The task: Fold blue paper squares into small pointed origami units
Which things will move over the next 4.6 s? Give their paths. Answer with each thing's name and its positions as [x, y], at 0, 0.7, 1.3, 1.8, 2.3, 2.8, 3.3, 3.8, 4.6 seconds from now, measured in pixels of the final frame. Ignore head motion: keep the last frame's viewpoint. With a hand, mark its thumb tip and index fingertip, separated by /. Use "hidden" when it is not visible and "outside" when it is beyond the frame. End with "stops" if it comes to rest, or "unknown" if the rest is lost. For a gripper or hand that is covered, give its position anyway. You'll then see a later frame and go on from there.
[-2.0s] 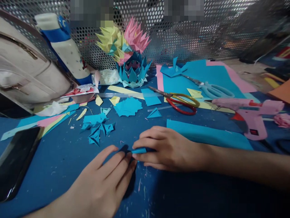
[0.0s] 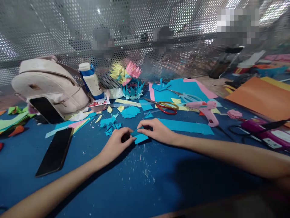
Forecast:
small blue paper square: [140, 137] [135, 133] [130, 136] [131, 132] [140, 149] stops
left hand: [135, 136]/[133, 138] [131, 131]/[129, 129] [125, 127]/[127, 127] [129, 132]/[128, 126] [135, 151]/[136, 148] [137, 161]/[138, 152] [135, 156]/[138, 149] [135, 158]/[137, 151] [134, 158]/[139, 149]
right hand: [137, 130]/[138, 132] [134, 129]/[140, 134] [134, 137]/[138, 144] [135, 132]/[141, 140] [138, 143]/[146, 145] [139, 143]/[141, 143] [139, 146]/[137, 145] [140, 146]/[138, 147] [140, 146]/[138, 147]

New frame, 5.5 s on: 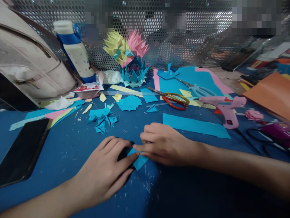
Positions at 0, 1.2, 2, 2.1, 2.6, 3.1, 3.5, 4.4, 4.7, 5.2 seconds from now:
small blue paper square: [139, 159] [140, 158] [145, 159] [146, 159] [150, 161] [152, 160] [148, 157] [145, 155] stops
left hand: [130, 165]/[140, 156] [128, 165]/[141, 160] [128, 164]/[144, 153] [126, 165]/[144, 155] [127, 171]/[147, 164] [130, 172]/[149, 162] [130, 169]/[148, 158] [129, 164]/[144, 153] [129, 163]/[141, 155] [129, 163]/[141, 155]
right hand: [141, 154]/[139, 150] [141, 154]/[142, 146] [143, 146]/[140, 144] [143, 145]/[141, 146] [144, 148]/[141, 152] [143, 150]/[138, 148] [142, 147]/[137, 141] [143, 146]/[142, 145] [143, 150]/[142, 151] [145, 151]/[143, 152]

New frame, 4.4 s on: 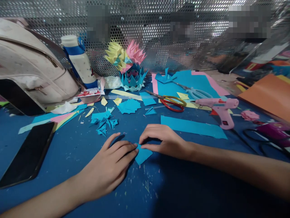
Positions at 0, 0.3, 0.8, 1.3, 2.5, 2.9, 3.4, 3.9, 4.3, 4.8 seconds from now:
left hand: [128, 163]/[142, 152] [128, 163]/[140, 155] [128, 163]/[139, 155] [128, 165]/[139, 155] [127, 164]/[140, 152] [128, 165]/[141, 153] [128, 164]/[140, 158] [125, 163]/[142, 158] [126, 163]/[141, 154] [123, 161]/[139, 155]
right hand: [141, 146]/[140, 146] [141, 150]/[140, 151] [143, 151]/[142, 152] [145, 150]/[142, 151] [141, 150]/[137, 145] [149, 157]/[147, 155] [141, 149]/[143, 145] [140, 151]/[142, 146] [140, 143]/[139, 146] [140, 147]/[143, 147]

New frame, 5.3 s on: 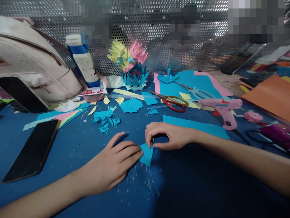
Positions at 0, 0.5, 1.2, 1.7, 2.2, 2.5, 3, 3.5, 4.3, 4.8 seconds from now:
small blue paper square: [146, 154] [146, 156] [146, 157] [145, 156] [145, 155] [145, 154] [146, 155] [146, 156] [147, 161] [140, 137]
left hand: [128, 164]/[145, 155] [127, 164]/[146, 156] [127, 166]/[147, 157] [126, 165]/[147, 156] [129, 165]/[147, 154] [129, 165]/[146, 154] [129, 165]/[146, 155] [129, 164]/[145, 156] [126, 163]/[146, 160] [123, 153]/[139, 141]
right hand: [153, 147]/[150, 149] [146, 150]/[146, 149] [141, 150]/[145, 150] [142, 151]/[144, 148] [144, 149]/[146, 147] [150, 149]/[149, 147] [150, 152]/[154, 147] [155, 165]/[158, 160] [145, 157]/[147, 151] [144, 141]/[142, 130]

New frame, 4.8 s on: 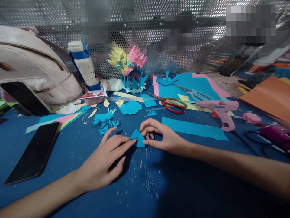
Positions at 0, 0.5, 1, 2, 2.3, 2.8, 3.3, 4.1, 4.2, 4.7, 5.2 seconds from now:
small blue paper square: [138, 139] [145, 154] stops
left hand: [122, 154]/[137, 142] [128, 171]/[144, 161] [130, 169]/[146, 160] [128, 168]/[146, 160] [128, 168]/[146, 160] [127, 168]/[146, 160] [128, 168]/[146, 160] [129, 170]/[147, 157] stops
right hand: [142, 143]/[141, 131] [143, 147]/[142, 153] [144, 138]/[148, 144] [148, 143]/[147, 151] [149, 148]/[147, 152] [144, 150]/[145, 150] [143, 149]/[144, 150] [146, 145]/[146, 147] [146, 145]/[146, 146] [150, 151]/[155, 149] [156, 159]/[155, 159]

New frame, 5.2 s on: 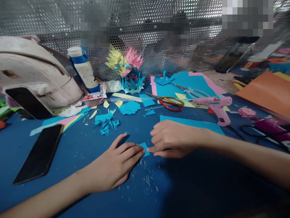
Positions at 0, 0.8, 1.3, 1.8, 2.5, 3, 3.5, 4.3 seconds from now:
left hand: [129, 166]/[147, 154] [128, 164]/[145, 158] [126, 166]/[147, 158] [129, 164]/[146, 155] [125, 166]/[148, 159] [130, 168]/[150, 159] [139, 173]/[151, 159] [143, 176]/[151, 157]
right hand: [155, 155]/[155, 155] [147, 147]/[140, 145] [144, 148]/[149, 150] [147, 151]/[151, 151] [148, 155]/[150, 154] [148, 154]/[149, 153] [148, 155]/[148, 153] [147, 149]/[147, 149]

